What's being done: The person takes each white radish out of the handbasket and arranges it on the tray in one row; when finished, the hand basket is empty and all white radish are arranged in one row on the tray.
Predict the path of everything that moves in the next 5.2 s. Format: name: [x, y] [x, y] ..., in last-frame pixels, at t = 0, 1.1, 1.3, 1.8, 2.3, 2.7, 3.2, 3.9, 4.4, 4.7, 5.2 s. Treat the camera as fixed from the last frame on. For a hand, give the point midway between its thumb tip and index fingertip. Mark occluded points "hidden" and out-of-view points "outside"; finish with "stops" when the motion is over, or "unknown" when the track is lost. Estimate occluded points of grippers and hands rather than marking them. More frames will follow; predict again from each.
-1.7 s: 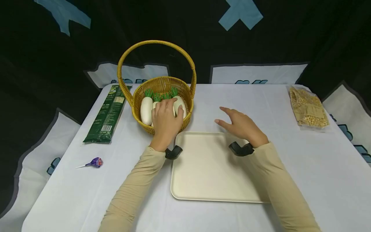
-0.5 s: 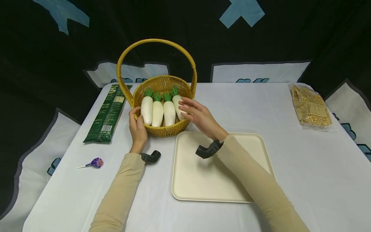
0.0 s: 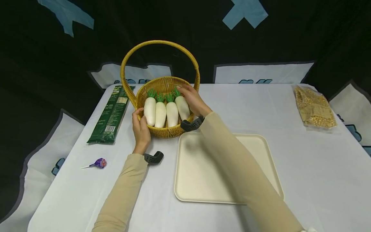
white radish with green top: [183, 108] [181, 107] [180, 107] [177, 104] [177, 108] [181, 147] [183, 166] stops
right hand: [176, 86] [175, 101] [175, 102] [171, 101] [174, 107] [174, 150] [175, 168] [176, 166] [178, 164] [182, 157] [179, 122]

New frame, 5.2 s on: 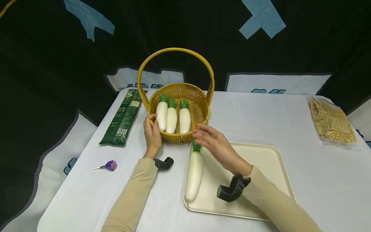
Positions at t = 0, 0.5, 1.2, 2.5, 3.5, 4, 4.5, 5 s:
white radish with green top: [185, 119] [185, 119] [185, 120] [183, 117] [195, 111] [227, 158] [231, 184] [227, 182]
right hand: [193, 128] [191, 92] [180, 112] [175, 111] [192, 102] [220, 149] [221, 172] [219, 170]

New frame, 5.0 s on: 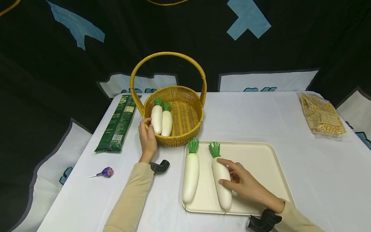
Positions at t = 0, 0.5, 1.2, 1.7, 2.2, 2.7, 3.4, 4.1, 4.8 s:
right hand: [214, 169] [213, 170] [213, 171] [219, 164] [196, 134] [179, 95] [176, 100] [166, 120] [166, 115]

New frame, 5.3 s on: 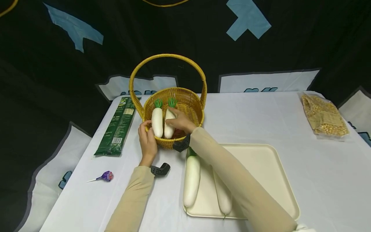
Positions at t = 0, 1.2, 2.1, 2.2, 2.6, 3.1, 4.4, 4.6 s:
white radish with green top: [170, 121] [170, 112] [230, 148] [238, 154] [252, 181] [254, 187] [254, 179] [254, 179]
right hand: [164, 114] [168, 105] [224, 142] [232, 148] [244, 172] [245, 179] [249, 165] [245, 157]

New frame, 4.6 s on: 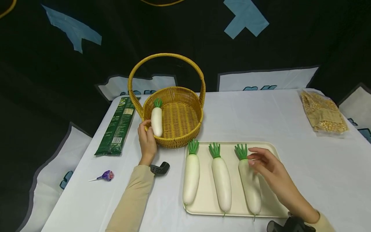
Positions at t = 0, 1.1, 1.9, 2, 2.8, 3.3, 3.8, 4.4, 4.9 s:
white radish with green top: [157, 121] [157, 121] [157, 121] [157, 120] [158, 121] [160, 116] [178, 114] [270, 159] [281, 184]
right hand: [243, 155] [168, 100] [162, 114] [160, 115] [155, 116] [156, 112] [176, 112] [267, 155] [271, 178]

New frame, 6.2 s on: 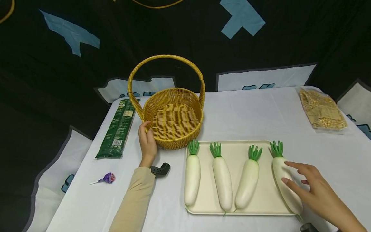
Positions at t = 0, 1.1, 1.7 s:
right hand: [276, 170] [240, 169] [241, 167]

